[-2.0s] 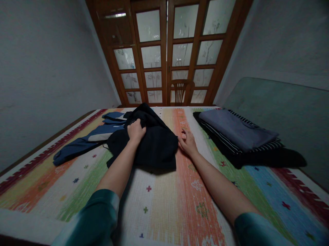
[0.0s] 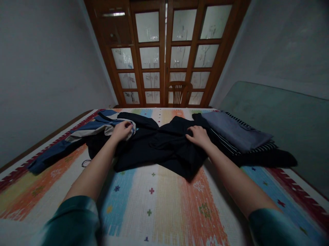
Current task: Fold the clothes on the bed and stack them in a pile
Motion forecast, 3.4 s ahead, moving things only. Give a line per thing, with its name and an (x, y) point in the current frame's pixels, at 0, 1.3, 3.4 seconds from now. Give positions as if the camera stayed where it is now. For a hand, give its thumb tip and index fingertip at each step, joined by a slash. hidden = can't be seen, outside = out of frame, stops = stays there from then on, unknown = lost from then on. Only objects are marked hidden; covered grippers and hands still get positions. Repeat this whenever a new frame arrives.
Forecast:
dark navy zip jacket: (162, 145) (178, 152) (165, 147)
blue and grey jacket: (87, 134) (101, 126) (101, 126)
black garment with drawstring: (97, 145) (105, 145) (105, 145)
left hand: (132, 127)/(131, 126) (165, 128)/(173, 123) (145, 126)/(146, 126)
right hand: (185, 136)/(187, 131) (193, 135)/(191, 130) (197, 140)/(196, 142)

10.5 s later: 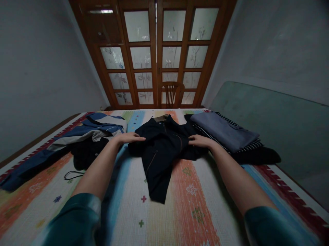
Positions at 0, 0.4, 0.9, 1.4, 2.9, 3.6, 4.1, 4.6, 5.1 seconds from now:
dark navy zip jacket: (162, 146) (162, 149) (163, 154) (159, 146) (165, 145) stops
left hand: (141, 132)/(138, 132) (147, 137)/(137, 130) (137, 124)/(138, 125) (132, 129)/(132, 131) (140, 143)/(139, 139) unknown
right hand: (187, 142)/(186, 140) (176, 139)/(178, 131) (185, 125)/(183, 126) (178, 138)/(178, 132) (178, 144)/(175, 140) stops

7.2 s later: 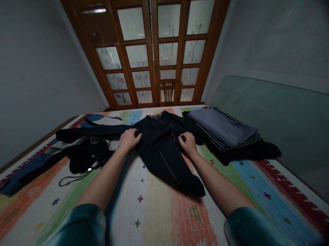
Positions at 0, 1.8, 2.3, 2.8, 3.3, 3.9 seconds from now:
dark navy zip jacket: (161, 145) (155, 135) (157, 138) (158, 141) (165, 151) (158, 153)
right hand: (179, 137)/(179, 138) (168, 144)/(171, 143) unknown

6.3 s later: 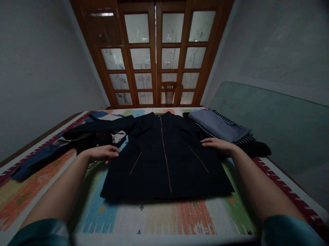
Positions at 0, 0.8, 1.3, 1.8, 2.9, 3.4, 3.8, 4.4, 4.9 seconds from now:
dark navy zip jacket: (164, 156) (156, 159) (155, 162) stops
left hand: (118, 155)/(119, 151) (147, 138)/(140, 133) (156, 137)/(152, 128) (155, 130)/(155, 126) (157, 137)/(159, 137) (141, 129)/(142, 127) (159, 137)/(159, 141) (152, 132)/(152, 135) (144, 129)/(144, 132)
right hand: (202, 145)/(199, 143) (173, 143)/(174, 138) (191, 140)/(195, 131) (166, 129)/(163, 123) (181, 131)/(180, 130) (177, 134)/(176, 132) (174, 127)/(172, 126) (182, 125)/(183, 125) (184, 125)/(184, 131)

